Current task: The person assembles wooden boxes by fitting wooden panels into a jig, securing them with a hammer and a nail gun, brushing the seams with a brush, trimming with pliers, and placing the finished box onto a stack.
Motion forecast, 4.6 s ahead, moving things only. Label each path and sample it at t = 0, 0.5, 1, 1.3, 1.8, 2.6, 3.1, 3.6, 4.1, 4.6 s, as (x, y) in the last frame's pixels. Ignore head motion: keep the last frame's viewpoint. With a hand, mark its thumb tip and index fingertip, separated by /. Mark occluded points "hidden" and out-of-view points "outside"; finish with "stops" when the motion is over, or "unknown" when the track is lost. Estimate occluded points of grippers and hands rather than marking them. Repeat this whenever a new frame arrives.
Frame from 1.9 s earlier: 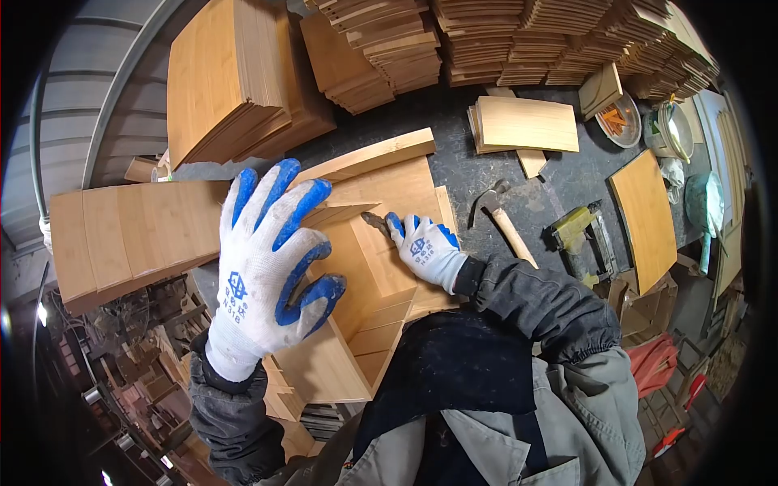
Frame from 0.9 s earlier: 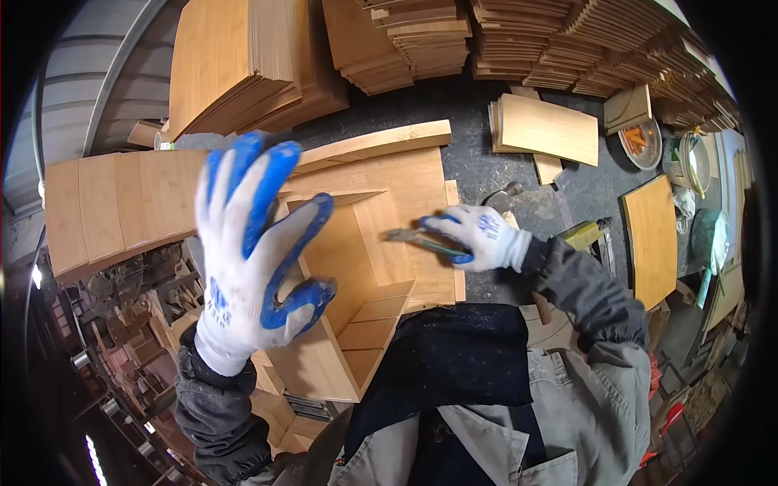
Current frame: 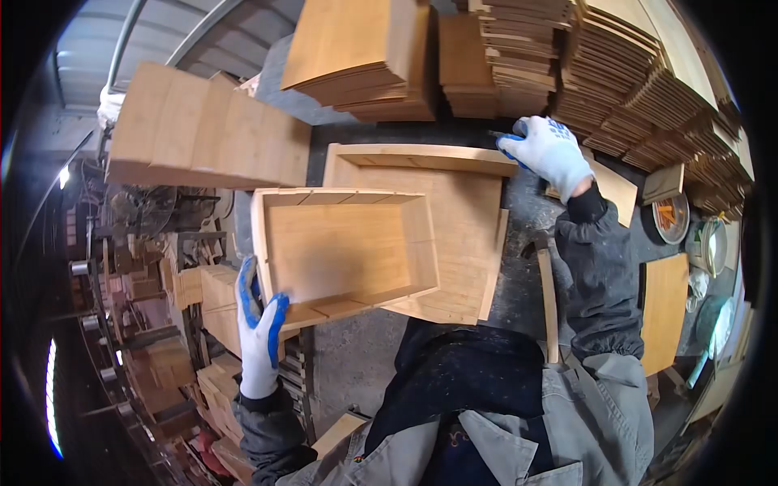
assembled wooden box: (346, 253) (337, 252) (363, 275) (356, 258) (207, 151) (132, 100) (141, 95) stops
green-handled pliers: (503, 137) hidden hidden hidden hidden hidden hidden hidden hidden (458, 138)
left hand: (279, 298)/(252, 260) (263, 292)/(252, 261) (272, 351)/(256, 315) (230, 378)/(233, 334) (149, 406)/(84, 346) (64, 188)/(60, 183) (79, 169)/(75, 168) (84, 339)/(80, 330) (128, 461)/(120, 437) outside
right hand: (504, 145)/(518, 126) (439, 159)/(463, 131) (439, 279)/(434, 239) (454, 281)/(446, 219) (319, 212)/(310, 115) (63, 137)/(84, 119) (68, 130)/(86, 112) (161, 205)/(166, 169) (340, 303)/(358, 237) (563, 354)/(584, 309)

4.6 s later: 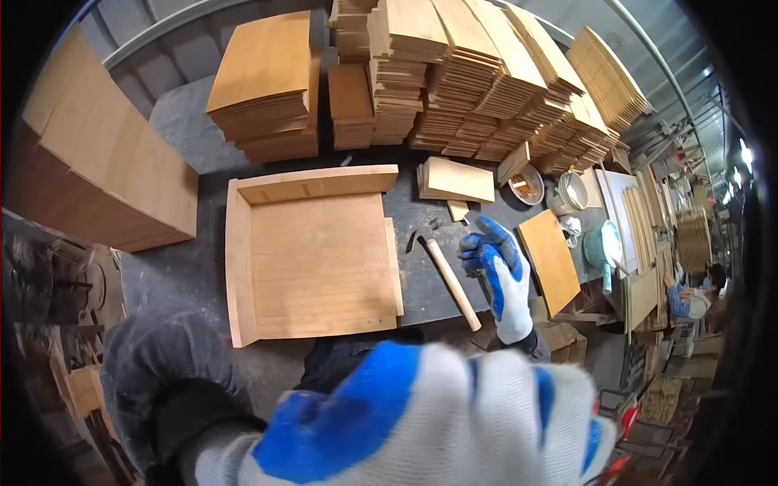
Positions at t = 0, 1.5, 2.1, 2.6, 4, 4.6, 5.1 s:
left hand: (579, 437)/(540, 401) (376, 348)/(345, 352) (463, 255)/(466, 244) (599, 238)/(595, 230) (347, 220)/(371, 211) (316, 302)/(262, 271) (365, 292)/(321, 258)
right hand: (496, 253)/(492, 224) (441, 271)/(449, 240) (465, 260)/(471, 230) (486, 244)/(483, 225) (429, 311)/(417, 274) (658, 412)/(685, 404) (582, 481)/outside

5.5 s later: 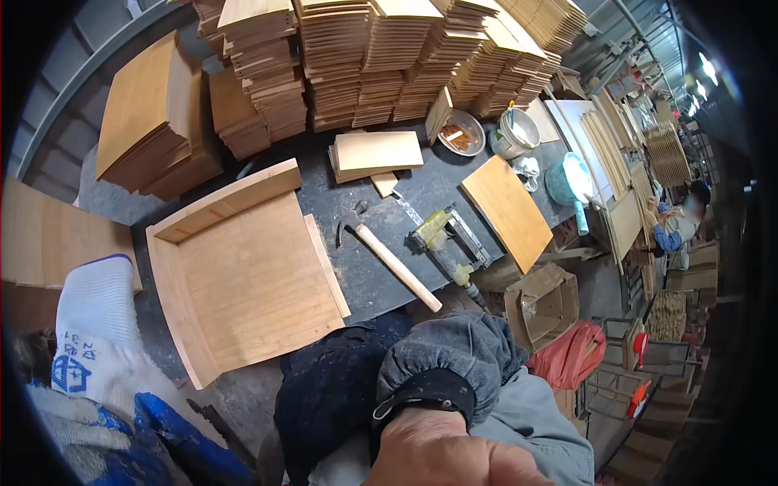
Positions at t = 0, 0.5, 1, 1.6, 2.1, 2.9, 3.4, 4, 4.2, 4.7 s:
left hand: (234, 333)/(174, 297) (221, 358)/(104, 293) (245, 207)/(274, 188) (290, 253)/(280, 239) (348, 283)/(343, 279) (379, 303)/(363, 297) (410, 332)/(400, 322) (406, 327)/(405, 311) (404, 304)/(401, 288) (382, 309)/(379, 290)
right hand: outside outside (376, 306)/(365, 261) (397, 274)/(402, 255) (380, 300)/(382, 288) (366, 294)/(364, 284) (427, 252)/(414, 235) (425, 183)/(409, 164) (432, 154)/(422, 136) outside

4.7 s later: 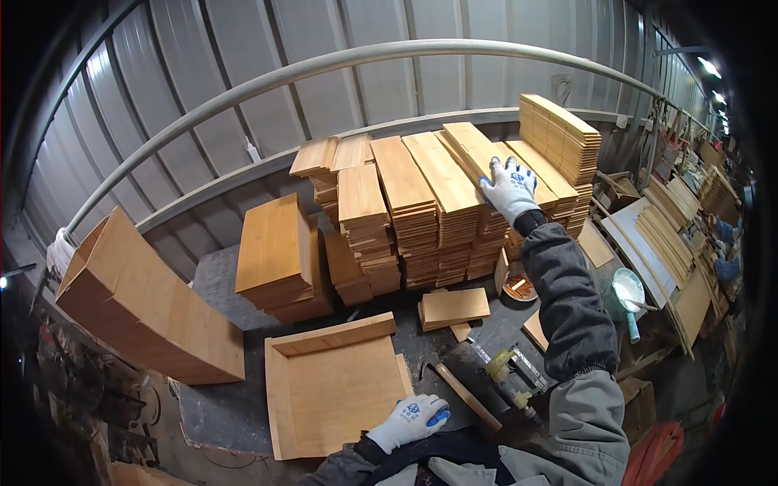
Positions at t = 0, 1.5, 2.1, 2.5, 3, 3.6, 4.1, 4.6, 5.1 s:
long grooved wooden side panel: (477, 148) (390, 388) (379, 410) (383, 412) (383, 411) (370, 416) stops
wide thin wooden base panel: (536, 328) (567, 339) (565, 338) (566, 340) (559, 344) (351, 394) stops
left hand: (444, 417)/(443, 405) (385, 416)/(379, 376) (376, 429)/(377, 400) (375, 429)/(375, 400) (364, 417)/(356, 387) (307, 404)/(303, 392) (307, 403)/(305, 397) stops
right hand: (482, 176)/(496, 162) (568, 381)/(590, 353) (577, 379)/(586, 358) (581, 374)/(587, 361) (596, 363)/(596, 353) (399, 384)/(392, 377) (394, 383)/(388, 374) (385, 391)/(377, 381) (388, 387)/(378, 376)

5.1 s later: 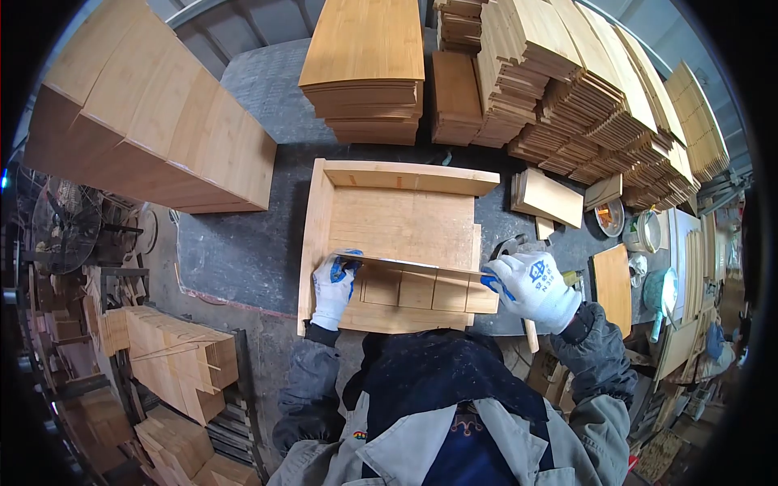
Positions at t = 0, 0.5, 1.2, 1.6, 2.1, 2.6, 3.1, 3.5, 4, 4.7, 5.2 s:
wide thin wooden base panel: (413, 265) (443, 268) (434, 268) stops
small wooden end panel: (553, 198) (553, 198) (553, 198) (562, 205) (585, 192) (408, 255) (303, 291) (333, 273) (339, 274) (350, 291) (335, 289)
small wooden end panel: hidden hidden hidden hidden (606, 223) (558, 201) (545, 192) (560, 262) (551, 272) (547, 284) (531, 288)
left hand: (351, 265)/(353, 255) (355, 267)/(359, 257) (442, 230)/(441, 165) (559, 227)/(580, 194) (592, 213)/(614, 177) (479, 290)/(427, 193) (305, 309)/(287, 292) (336, 290)/(324, 276) (335, 285)/(329, 277) (358, 296)/(355, 289) (353, 303)/(352, 287)
right hand: (499, 285)/(492, 267) (527, 274)/(527, 259) (525, 296)/(526, 270) (540, 332)/(553, 300) (561, 286)/(572, 260) (548, 217)/(552, 184) (557, 213)/(559, 183) (567, 269)/(566, 258) (557, 279)/(555, 268) (550, 294)/(548, 289) (522, 298)/(523, 292)

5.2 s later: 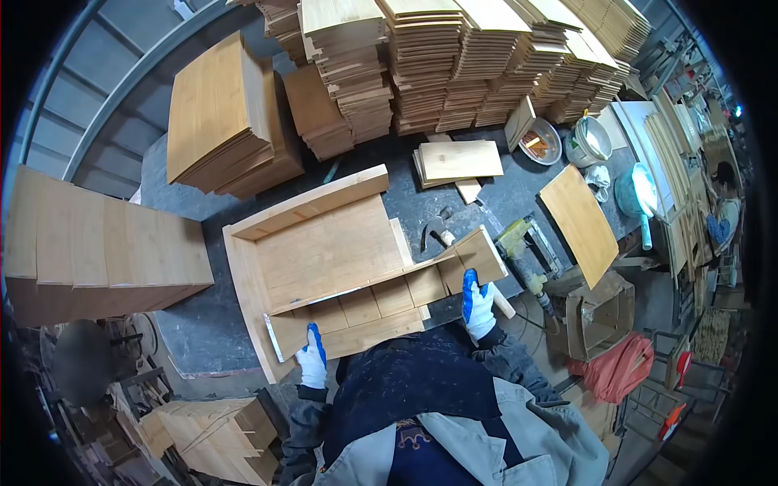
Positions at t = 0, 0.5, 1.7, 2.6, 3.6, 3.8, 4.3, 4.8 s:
long grooved wooden side panel: (377, 301) (377, 301) (377, 301) (377, 301) (345, 317) (376, 325) (361, 303) (364, 305)
wide thin wooden base panel: (367, 284) (367, 284) (367, 284) (367, 284) (327, 289) (342, 298) (368, 333) (372, 339)
small wooden end panel: (295, 329) (298, 331) (291, 324) (297, 326) (254, 348) (255, 336) (273, 376) (275, 381)
small wooden end panel: (470, 260) (465, 277) (431, 269) (454, 267) (424, 262) (422, 264) (447, 279) (452, 282)
left hand: (312, 337)/(306, 322) (313, 340)/(308, 324) (310, 323)/(314, 325) (313, 323)/(315, 322) (284, 331)/(289, 329) (277, 346)/(277, 339) (295, 382)/(297, 377) (296, 384)/(297, 377)
right hand: (465, 273)/(467, 265) (452, 290)/(456, 275) (435, 278)/(441, 249) (433, 285)/(436, 285) (419, 289)/(429, 254) (416, 288)/(422, 254) (424, 285)/(427, 273) (431, 284)/(431, 274)

